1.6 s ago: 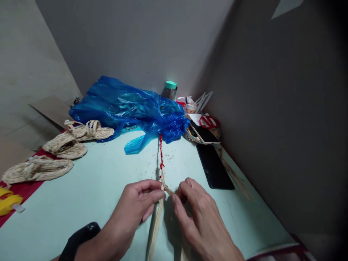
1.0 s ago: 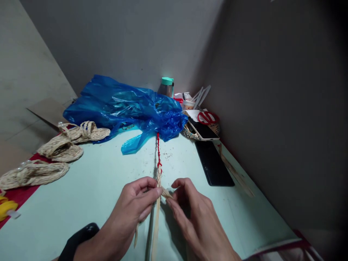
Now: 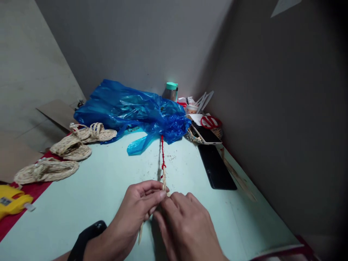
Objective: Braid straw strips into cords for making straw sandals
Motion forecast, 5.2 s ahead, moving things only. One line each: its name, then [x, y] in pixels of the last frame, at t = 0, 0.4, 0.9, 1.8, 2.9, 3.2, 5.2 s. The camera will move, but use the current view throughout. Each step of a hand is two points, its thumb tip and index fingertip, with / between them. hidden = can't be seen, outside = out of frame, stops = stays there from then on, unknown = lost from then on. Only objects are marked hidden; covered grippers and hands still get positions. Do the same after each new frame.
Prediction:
braided straw cord: [164, 188] [163, 190] [163, 193] [169, 190] [166, 195] [165, 196] [171, 198]
left hand: [169, 192]/[168, 191] [167, 194]/[166, 191] [163, 194]/[163, 188] [166, 191]/[166, 196] [167, 197]/[164, 218] [171, 199]/[174, 210] [176, 233]/[172, 213]
right hand: [167, 208]/[164, 207] [164, 191]/[160, 200] [165, 192]/[174, 213] [169, 196]/[165, 219] [183, 225]/[171, 218] [171, 230]/[161, 233] [172, 201]/[167, 211]

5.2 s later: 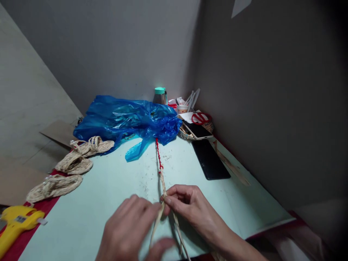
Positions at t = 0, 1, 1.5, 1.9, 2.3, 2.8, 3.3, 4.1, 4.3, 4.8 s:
flat straw strip: [231, 167] [231, 167] [221, 152] [208, 173] [180, 203] [170, 202] [181, 225] [172, 228] [170, 237] hidden
left hand: [169, 221]/[167, 206] [172, 195]/[166, 207] unknown
right hand: [165, 195]/[163, 205] [179, 218]/[177, 216] [234, 156]/[223, 155] [205, 163]/[206, 167] [174, 193]/[179, 198] [170, 199]/[175, 208] [170, 199]/[173, 212] [173, 215]/[174, 209] [163, 203]/[162, 206] [171, 206]/[174, 225]

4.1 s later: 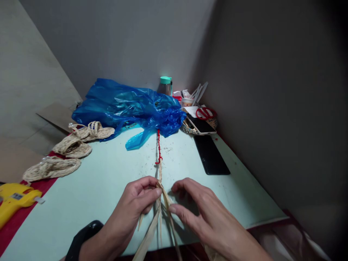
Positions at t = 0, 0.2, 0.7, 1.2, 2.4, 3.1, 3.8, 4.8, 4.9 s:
flat straw strip: [170, 217] [168, 226] hidden hidden hidden hidden hidden hidden hidden
left hand: [163, 187]/[163, 190] [165, 188]/[165, 191] [167, 188]/[164, 192] [169, 185]/[168, 189] [163, 190]/[160, 184] [154, 201]/[156, 209] [165, 189]/[167, 191] [169, 197]/[167, 199] [169, 197]/[167, 200]
right hand: [172, 205]/[172, 199] [163, 193]/[160, 196] [170, 197]/[171, 214] [173, 195]/[185, 209] [162, 188]/[155, 193] [160, 191]/[161, 212] [164, 191]/[154, 213] [172, 207]/[172, 209] [175, 211]/[172, 214]

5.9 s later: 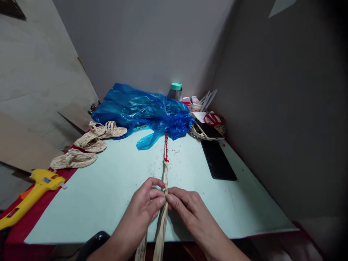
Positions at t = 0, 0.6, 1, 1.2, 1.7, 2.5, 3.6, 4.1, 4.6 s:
braided straw cord: [166, 188] [168, 189] [171, 187] [173, 186] [172, 187] [165, 187] [158, 181] [157, 177] [156, 174]
red string: [167, 148] [167, 148] [167, 148] [167, 148] [167, 148] [167, 148] [166, 144] [166, 146] [173, 139]
left hand: [168, 194]/[165, 188] [166, 219]/[170, 223] [169, 217]/[173, 217] [170, 196]/[172, 195] [179, 196]/[178, 201] [169, 199]/[166, 202] [161, 192]/[155, 197] unknown
right hand: [167, 193]/[168, 211] [168, 197]/[168, 217] [169, 194]/[163, 207] [172, 194]/[168, 215] [175, 191]/[173, 189] [183, 171]/[178, 171] [164, 145]/[166, 141] [161, 159]/[163, 155] [170, 148]/[169, 147]

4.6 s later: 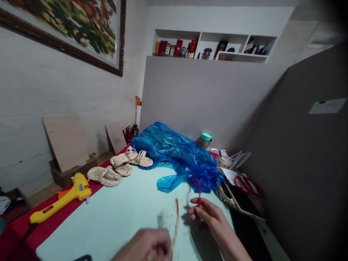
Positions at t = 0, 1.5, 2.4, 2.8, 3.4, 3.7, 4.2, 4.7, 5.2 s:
braided straw cord: [175, 233] hidden [191, 202] [189, 201] [187, 205] [186, 207] [188, 206] [186, 211] [188, 206]
red string: [200, 194] [196, 189] [192, 187] [191, 185] [192, 187] [193, 188] [193, 196] [193, 191] [191, 197]
right hand: [194, 204]/[192, 201] [199, 183]/[200, 187] [198, 193]/[199, 196] [194, 192]/[195, 197] [194, 199]/[194, 205] [193, 200]/[193, 205] [188, 202]/[193, 204] [189, 206]/[192, 207] [191, 209]/[191, 206]

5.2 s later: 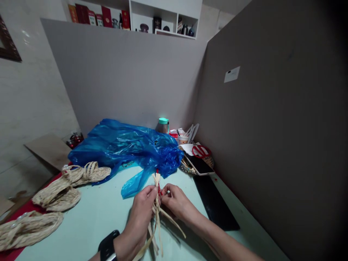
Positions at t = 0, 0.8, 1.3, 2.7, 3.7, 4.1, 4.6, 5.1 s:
red string: [159, 188] [158, 179] [160, 179] [160, 178] [159, 192] [162, 188] [161, 190] [162, 195]
left hand: [161, 186]/[161, 194] [161, 192]/[159, 200] [163, 195]/[162, 194] [162, 195]/[159, 200] [158, 191]/[158, 187] [160, 193]/[158, 184] [164, 192]/[162, 194] [165, 196]/[163, 200]
right hand: [162, 200]/[161, 197] [157, 188]/[160, 182] [158, 186]/[166, 180] [161, 189]/[167, 184] [159, 198]/[159, 192] [162, 194]/[162, 193] [165, 191]/[163, 196] [174, 197]/[172, 201]

